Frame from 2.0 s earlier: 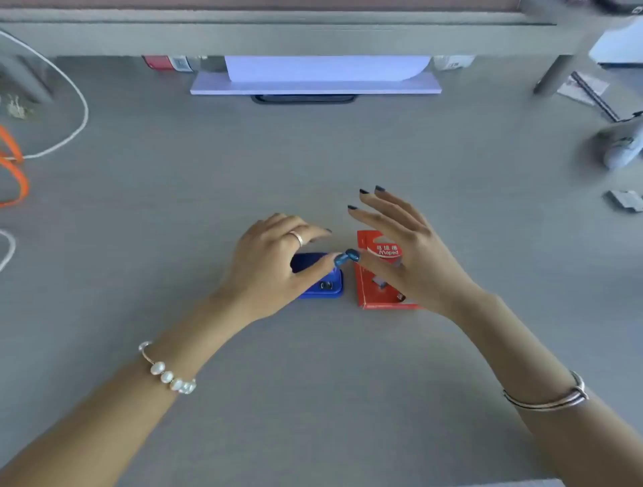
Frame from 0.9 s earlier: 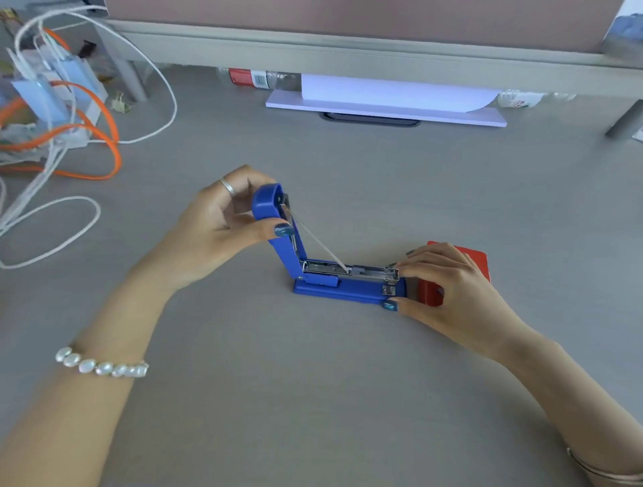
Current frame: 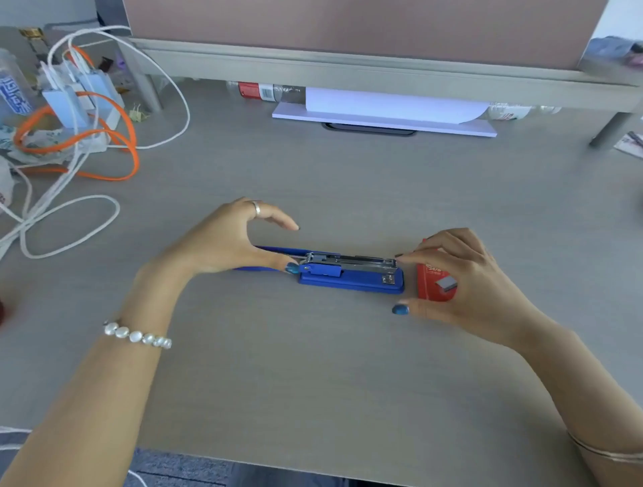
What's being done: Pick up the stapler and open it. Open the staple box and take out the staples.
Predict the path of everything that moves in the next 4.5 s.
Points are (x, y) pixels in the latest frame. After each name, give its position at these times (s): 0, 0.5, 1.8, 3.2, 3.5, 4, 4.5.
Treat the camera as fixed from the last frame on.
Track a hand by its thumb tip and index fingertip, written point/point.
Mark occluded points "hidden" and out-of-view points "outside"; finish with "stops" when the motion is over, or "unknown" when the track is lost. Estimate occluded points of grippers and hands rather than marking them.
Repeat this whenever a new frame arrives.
red staple box: (444, 277) (451, 263) (440, 263) (443, 269) (446, 271) (440, 274) (463, 259)
silver strip of staples: hidden hidden hidden (436, 244) (433, 245) (414, 244) (391, 218)
left hand: (297, 266)/(301, 229) (395, 254)/(406, 229) (422, 274)/(424, 265) (441, 268)/(415, 235) (442, 265)/(415, 234) (432, 272)/(405, 238) (385, 214)/(383, 214)
right hand: (397, 310)/(398, 262) (455, 285)/(435, 256) (443, 284)/(426, 261) (436, 286)/(424, 266) (436, 288)/(425, 268) (436, 291)/(423, 270) (460, 275)/(439, 244)

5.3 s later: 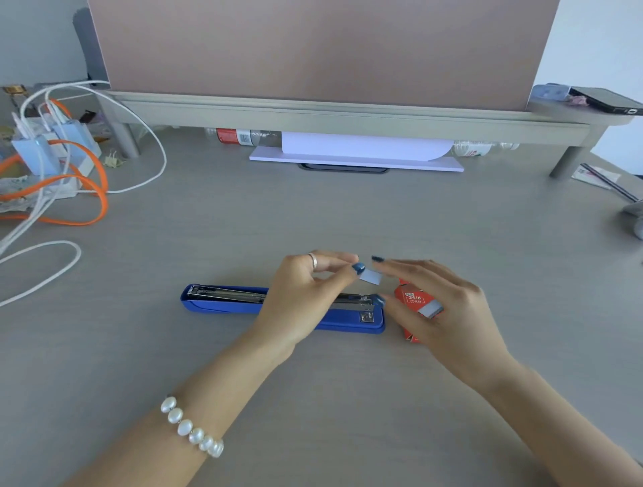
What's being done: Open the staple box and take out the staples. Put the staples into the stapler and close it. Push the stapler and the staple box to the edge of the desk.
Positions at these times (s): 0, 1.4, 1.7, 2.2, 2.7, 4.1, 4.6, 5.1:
blue stapler: (284, 307) (295, 310) (290, 305) (320, 300) (346, 305) (348, 228) (338, 169) (339, 174)
red staple box: (420, 306) (420, 306) (420, 306) (420, 306) (420, 306) (428, 224) (397, 163) (387, 169)
silver strip of staples: (370, 276) (353, 302) (353, 302) (353, 302) hidden hidden hidden hidden
left hand: (356, 262)/(364, 265) (286, 337)/(297, 278) (215, 322)/(239, 274) (332, 275)/(339, 234) (370, 307)/(378, 275) (341, 234)/(354, 214) (333, 175)/(340, 164) (337, 179)/(338, 160)
right hand: (383, 295)/(374, 261) (379, 308)/(366, 306) (401, 298)/(373, 287) (417, 295)/(380, 286) (408, 309)/(371, 284) (421, 265)/(418, 234) (390, 191)/(388, 173) (380, 198)/(381, 182)

